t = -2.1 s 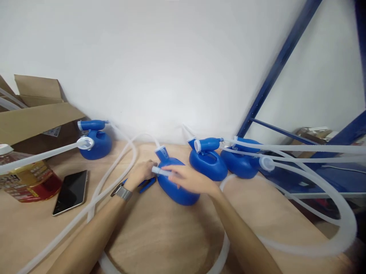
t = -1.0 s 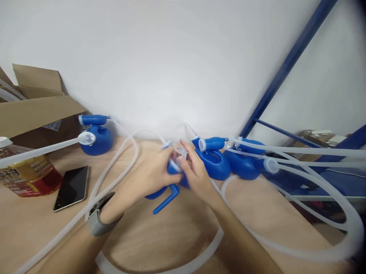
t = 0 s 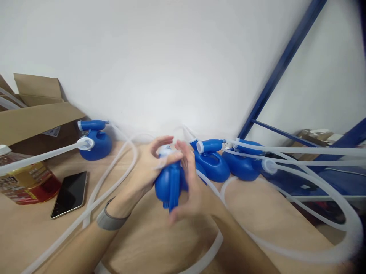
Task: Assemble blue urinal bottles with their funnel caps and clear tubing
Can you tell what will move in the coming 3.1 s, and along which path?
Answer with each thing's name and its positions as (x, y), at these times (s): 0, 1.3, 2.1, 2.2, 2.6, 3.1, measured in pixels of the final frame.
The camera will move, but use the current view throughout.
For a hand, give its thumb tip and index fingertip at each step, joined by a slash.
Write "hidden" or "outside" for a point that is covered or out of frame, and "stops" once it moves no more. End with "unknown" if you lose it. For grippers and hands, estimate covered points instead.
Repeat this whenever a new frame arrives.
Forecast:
blue urinal bottle: (176, 177) (176, 177) (176, 177) (176, 177) (176, 177) (185, 174)
blue funnel with handle: (170, 185) (191, 172) (178, 160) (178, 160) (181, 165) (134, 155)
clear tube with end cap: (203, 261) (209, 251) (209, 254) stops
clear funnel lid with strap: (167, 153) (172, 158) (164, 155) (164, 156) (165, 164) hidden
left hand: (184, 154)/(172, 138) (186, 195)/(195, 158) (178, 159)/(179, 156) (178, 159)/(179, 158) (178, 164)/(184, 164) (138, 136)/(131, 143)
right hand: (158, 219)/(176, 143) (182, 188)/(177, 148) (185, 165)/(184, 154) (187, 166)/(190, 156) (188, 172)/(193, 167) (185, 167)/(185, 158)

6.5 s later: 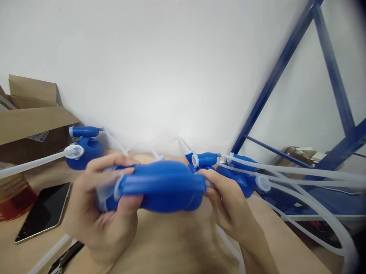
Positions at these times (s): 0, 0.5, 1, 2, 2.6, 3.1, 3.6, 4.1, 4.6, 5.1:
blue urinal bottle: hidden (179, 192) (179, 192) (179, 192) (179, 192) (180, 188) (187, 190) (167, 188) (165, 173) (169, 173)
blue funnel with handle: (160, 186) (156, 164) (159, 160) (165, 164) (138, 148) (153, 159) (166, 169) (168, 156) (180, 146) (180, 146)
clear tube with end cap: (232, 247) (223, 242) (242, 220) outside (145, 267) (143, 267) (139, 230) stops
clear funnel lid with strap: (105, 192) (121, 161) (126, 161) (139, 166) (119, 146) hidden hidden hidden (171, 147) (171, 147)
left hand: (133, 170)/(134, 167) (143, 151)/(135, 150) (143, 147)/(137, 149) (156, 162)/(149, 162) (138, 144)/(134, 139) (153, 167)/(164, 170) (175, 190)/(174, 192) (153, 175)/(168, 162) unknown
right hand: (204, 186)/(191, 182) (187, 176)/(182, 164) (189, 162)/(179, 161) (186, 164)/(193, 148) (196, 163)/(197, 158) (181, 181)/(186, 167) (183, 183)/(184, 170) (174, 189)/(176, 176) (177, 171)/(180, 164) (179, 172)/(182, 164)

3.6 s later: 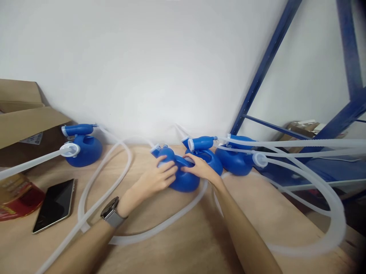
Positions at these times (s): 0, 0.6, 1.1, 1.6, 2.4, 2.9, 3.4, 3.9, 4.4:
blue urinal bottle: (183, 174) (166, 174) (166, 160) (170, 160) (180, 157) (179, 154) (168, 153) stops
blue funnel with handle: (166, 158) (167, 145) (178, 134) stops
blue urinal bottle: (84, 151) (84, 151) (84, 151) (84, 151) (81, 148) (89, 155) (153, 174) (140, 181) (151, 191)
blue funnel with handle: (79, 130) (79, 130) (79, 130) (79, 130) (73, 130) (117, 138) (160, 145) (155, 147) (177, 160)
clear tube with end cap: (66, 244) (66, 244) (66, 244) (66, 244) outside outside outside outside outside
clear funnel lid with strap: (64, 130) (64, 130) (64, 130) (64, 130) hidden hidden hidden hidden (168, 147)
left hand: (172, 175)/(171, 177) (151, 164)/(164, 150) unknown
right hand: (181, 168)/(182, 156) (172, 175)/(174, 162) (175, 158)/(178, 151) (177, 159)/(180, 151) (184, 155)/(186, 148) (184, 153)/(187, 148) (192, 134)/(191, 127) (130, 187)/(129, 171) (138, 176)/(142, 176)

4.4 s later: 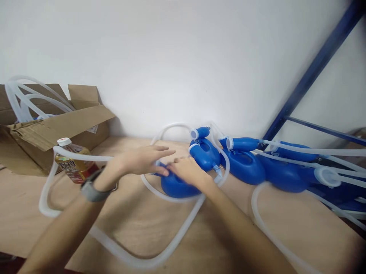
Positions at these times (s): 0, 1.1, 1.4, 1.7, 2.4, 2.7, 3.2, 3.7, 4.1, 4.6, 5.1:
blue urinal bottle: (180, 182) (198, 180) (198, 179) (199, 180) (200, 178) (200, 175) stops
blue funnel with handle: (204, 158) (224, 161) (223, 161) (223, 160) (211, 152) (202, 146) (197, 153) (201, 158) (193, 170) (199, 160) (199, 163)
clear tube with end cap: (103, 238) (119, 238) (119, 238) (119, 238) (119, 238) (188, 238) (122, 241) (115, 241) (77, 221) (78, 214) (79, 216)
clear funnel lid with strap: (194, 145) (215, 150) (214, 149) (212, 149) (203, 146) (194, 134) (185, 143) (189, 143) hidden hidden hidden
white plastic ring: hidden (175, 160) (179, 160) hidden hidden hidden (164, 168) stops
white plastic ring: hidden hidden hidden hidden hidden hidden hidden hidden (177, 155) (187, 145) (186, 150)
left hand: (165, 172)/(173, 155) (163, 148)/(155, 136) (184, 164)/(171, 167) (179, 156)/(166, 161) (185, 178)/(189, 168) (186, 168)/(186, 149) (184, 158)/(184, 146) (165, 144)/(174, 144) (152, 135)/(158, 134) (160, 151)/(160, 153) (185, 154)/(182, 158)
right hand: (169, 167)/(171, 168) (190, 162)/(190, 162) (185, 167)/(187, 160) (184, 173)/(183, 164) (205, 153)/(211, 144) (197, 147)/(200, 133) (190, 158)/(193, 137) (196, 153)/(191, 146) (187, 171)/(181, 161) (194, 156)/(192, 145) (190, 166)/(189, 149)

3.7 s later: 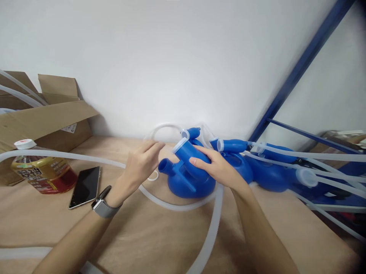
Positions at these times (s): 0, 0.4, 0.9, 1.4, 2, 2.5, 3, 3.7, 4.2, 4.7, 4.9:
blue funnel with handle: (192, 161) (184, 174) (190, 162) (190, 165) (202, 152) (204, 138) (206, 141) (201, 148) (206, 146) (199, 145) (194, 148)
clear tube with end cap: (89, 269) (36, 248) (38, 238) (42, 238) (93, 265) (50, 241) (51, 233) (68, 230) (67, 231) hidden (74, 225)
white plastic ring: hidden (167, 159) (179, 147) (177, 153) hidden hidden hidden hidden (152, 174) stops
left hand: (155, 146)/(164, 146) (140, 136)/(147, 135) (149, 152)/(150, 155) (176, 157)/(172, 162) (157, 152)/(150, 158) (190, 167)/(192, 167) (192, 166)/(192, 168) (191, 176)/(189, 182) (182, 183)/(185, 193) (187, 159)/(192, 166) (184, 159)/(186, 176)
right hand: (187, 157)/(183, 148) (178, 178)/(171, 165) (186, 159)/(184, 147) (181, 170)/(180, 151) (198, 153)/(195, 137) (213, 130)/(190, 136) (219, 137)/(191, 131) (203, 147)/(200, 132) (218, 136)/(200, 133) (206, 142)/(202, 130) (202, 143)/(196, 132)

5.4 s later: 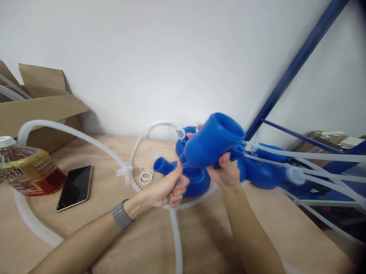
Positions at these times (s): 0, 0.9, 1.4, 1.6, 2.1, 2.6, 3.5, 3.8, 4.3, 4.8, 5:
blue urinal bottle: (193, 181) (193, 181) (193, 181) (193, 181) (193, 181) (185, 184) (188, 183) (187, 184) (196, 188) (192, 186) (192, 186)
blue funnel with handle: (212, 142) (179, 153) (175, 153) (169, 154) (169, 154) (169, 154) (169, 154) (169, 154) (169, 154) (167, 154) (167, 147)
clear tube with end cap: (49, 234) (84, 258) (33, 242) stops
white plastic ring: (147, 175) (147, 175) hidden hidden hidden (156, 163) (161, 169) (161, 169) (167, 172) stops
left hand: (185, 158)/(176, 184) (118, 155)/(116, 149) (147, 187)/(154, 177) (141, 180)/(150, 175) (140, 154)/(148, 152) (158, 159)/(165, 162) (170, 174)/(171, 156) (171, 175)/(175, 157) (147, 181)/(154, 172) unknown
right hand: (227, 150)/(203, 126) (178, 156)/(176, 144) (178, 157)/(176, 154) (178, 157)/(175, 159) (177, 159)/(175, 160) (180, 159)/(178, 161) (178, 161)/(179, 165) (178, 164)/(178, 168) (184, 166)/(182, 162) (165, 163)/(168, 151) (168, 156)/(169, 143)

